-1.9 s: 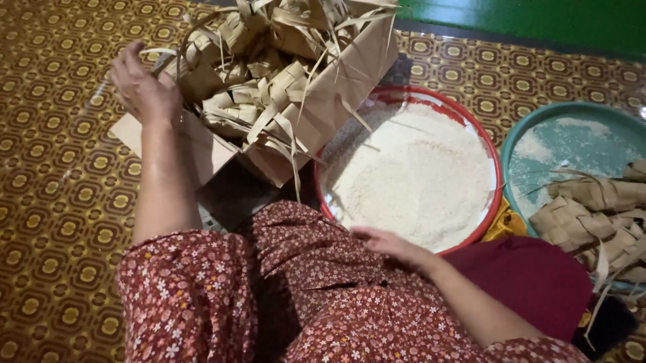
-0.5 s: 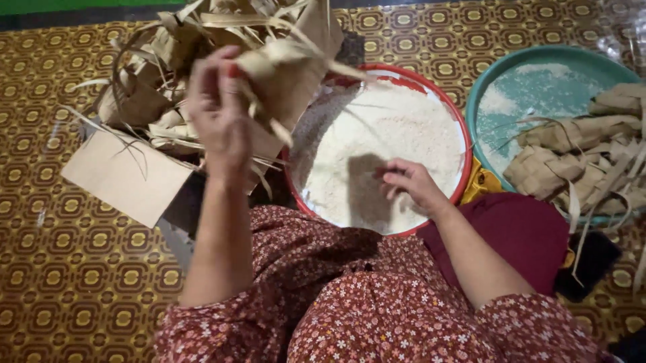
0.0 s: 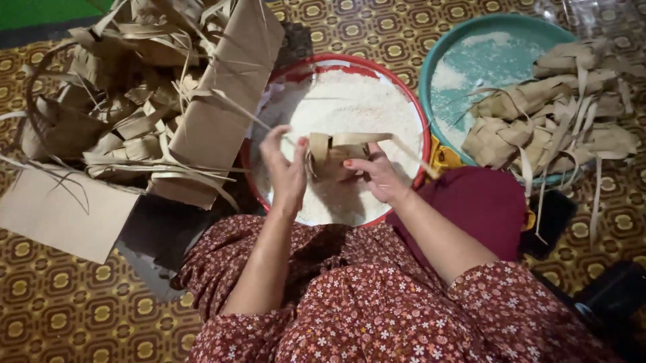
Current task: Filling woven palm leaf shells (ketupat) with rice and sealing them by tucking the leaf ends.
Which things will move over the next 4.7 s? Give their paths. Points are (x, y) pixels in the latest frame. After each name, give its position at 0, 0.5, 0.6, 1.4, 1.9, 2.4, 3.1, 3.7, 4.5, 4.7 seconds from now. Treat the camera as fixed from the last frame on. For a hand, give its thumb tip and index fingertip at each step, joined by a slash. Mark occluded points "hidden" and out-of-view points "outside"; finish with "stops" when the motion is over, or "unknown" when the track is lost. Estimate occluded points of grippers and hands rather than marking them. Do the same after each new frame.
woven palm leaf ketupat shell: (333, 156) (304, 171) (308, 168) (309, 171) (317, 174) (322, 175) stops
left hand: (305, 139)/(291, 129) (333, 189)/(291, 155) (329, 191)/(297, 150) (314, 172)/(305, 159) (345, 192)/(310, 158) (342, 191)/(317, 150) (343, 192)/(317, 151) stops
right hand: (348, 169)/(356, 136) (325, 200)/(319, 173) (326, 186)/(322, 156) (324, 183)/(323, 182) (325, 166)/(321, 156) (341, 129)/(340, 122) (357, 89)/(339, 102) (378, 110)/(360, 112) (373, 122)/(359, 122) (368, 93)/(357, 97)

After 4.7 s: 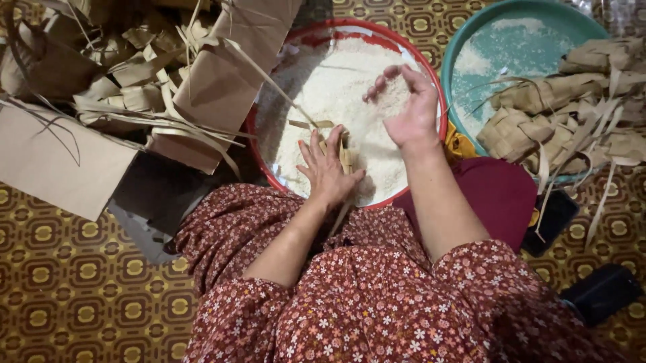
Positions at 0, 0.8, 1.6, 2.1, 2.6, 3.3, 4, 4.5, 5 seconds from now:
woven palm leaf ketupat shell: (341, 154) (347, 155) (348, 155) (350, 154) (345, 157) (349, 153) (330, 143) (306, 134) (308, 136)
left hand: (363, 172)/(343, 127) (366, 175)/(343, 128) (366, 174)/(344, 127) (367, 175)/(345, 128) (367, 174)/(345, 130) (366, 173)/(346, 126) (349, 159)/(323, 117) (328, 150)/(287, 108) (327, 150)/(284, 107)
right hand: (405, 68)/(392, 71) (399, 83)/(386, 81) (396, 98)/(383, 99) (382, 88)/(381, 89) (402, 75)/(386, 80) (390, 112)/(383, 120) (367, 171)/(364, 178) (355, 141)/(348, 124) (319, 192)/(310, 188)

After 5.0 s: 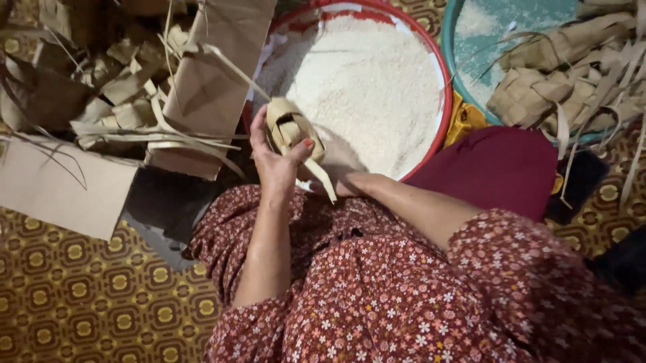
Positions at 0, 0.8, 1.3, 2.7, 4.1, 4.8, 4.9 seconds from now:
woven palm leaf ketupat shell: (294, 132) (335, 146) (334, 148) (338, 146) (337, 146) (335, 149) (332, 150)
left hand: (315, 143)/(266, 106) (366, 160)/(319, 115) (363, 161)/(326, 118) (363, 159)/(331, 119) (359, 159)/(328, 117) stops
right hand: (317, 185)/(308, 182) (331, 133)/(329, 123) (337, 151)/(337, 144) (371, 96)/(382, 91) (348, 89)/(344, 84) (381, 68)/(365, 73) (373, 69)/(356, 75)

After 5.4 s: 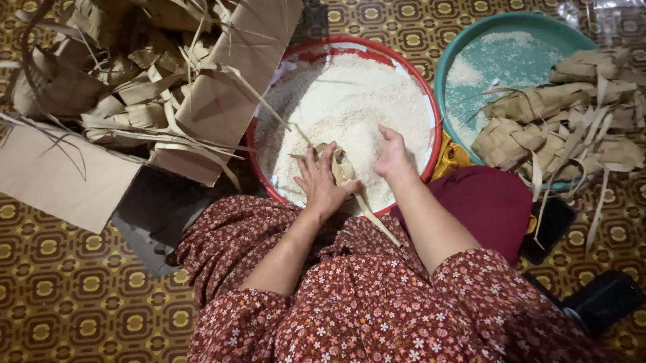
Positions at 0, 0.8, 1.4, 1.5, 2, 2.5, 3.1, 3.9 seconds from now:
right hand: (389, 128)/(376, 132) (381, 128)/(380, 129) (368, 129)/(378, 112) (372, 127)/(378, 122) (376, 103)/(363, 111) (373, 126)/(366, 129) (362, 129)/(367, 120) (385, 106)/(379, 103)

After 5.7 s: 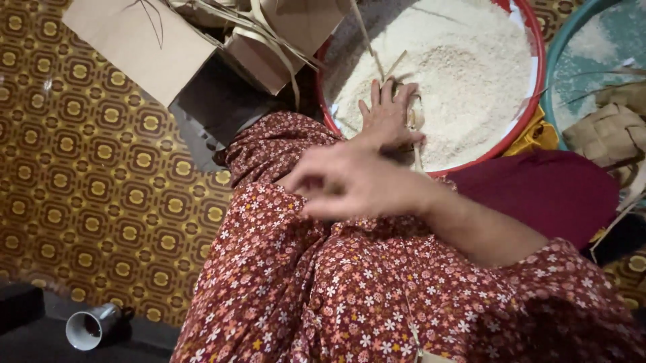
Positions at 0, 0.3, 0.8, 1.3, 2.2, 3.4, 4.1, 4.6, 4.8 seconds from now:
woven palm leaf ketupat shell: (409, 121) (408, 120) (399, 129) (388, 130) (396, 116) (407, 102) (396, 105) (411, 95) (431, 88)
left hand: (424, 136)/(416, 87) (422, 139)/(413, 92) (409, 143)/(427, 94) (445, 14)/outside (407, 139)/(385, 106) (417, 117)/(403, 78) (411, 139)/(370, 90) (415, 125)/(404, 68) (438, 122)/(448, 44)
right hand: (304, 207)/(295, 195) (261, 218)/(260, 216) (304, 278)/(302, 282) (299, 205)/(299, 195) (404, 129)/(418, 114) (412, 102)/(420, 73) (416, 103)/(419, 91) (427, 91)/(435, 72) (447, 92)/(440, 82)

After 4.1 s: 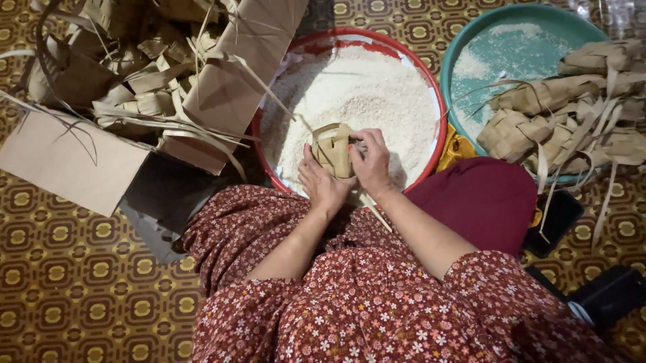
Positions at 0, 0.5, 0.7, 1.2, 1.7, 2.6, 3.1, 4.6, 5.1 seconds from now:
woven palm leaf ketupat shell: (334, 151) (342, 142) (357, 134) (352, 137) (345, 130) (353, 124) (324, 148) (357, 166) (371, 172)
left hand: (357, 176)/(309, 143) (354, 166)/(330, 122) (371, 160)/(357, 98) (384, 170)/(331, 98) (368, 149)/(339, 103) (350, 146)/(339, 133) (339, 159)/(333, 141) (377, 184)/(361, 144) (378, 169)/(371, 151)
right hand: (350, 146)/(349, 137) (354, 137)/(356, 119) (372, 132)/(364, 126) (366, 122)/(346, 123) (373, 127)/(353, 96) (340, 164)/(352, 109) (341, 163)/(341, 151) (352, 137)/(349, 127) (365, 127)/(371, 137)

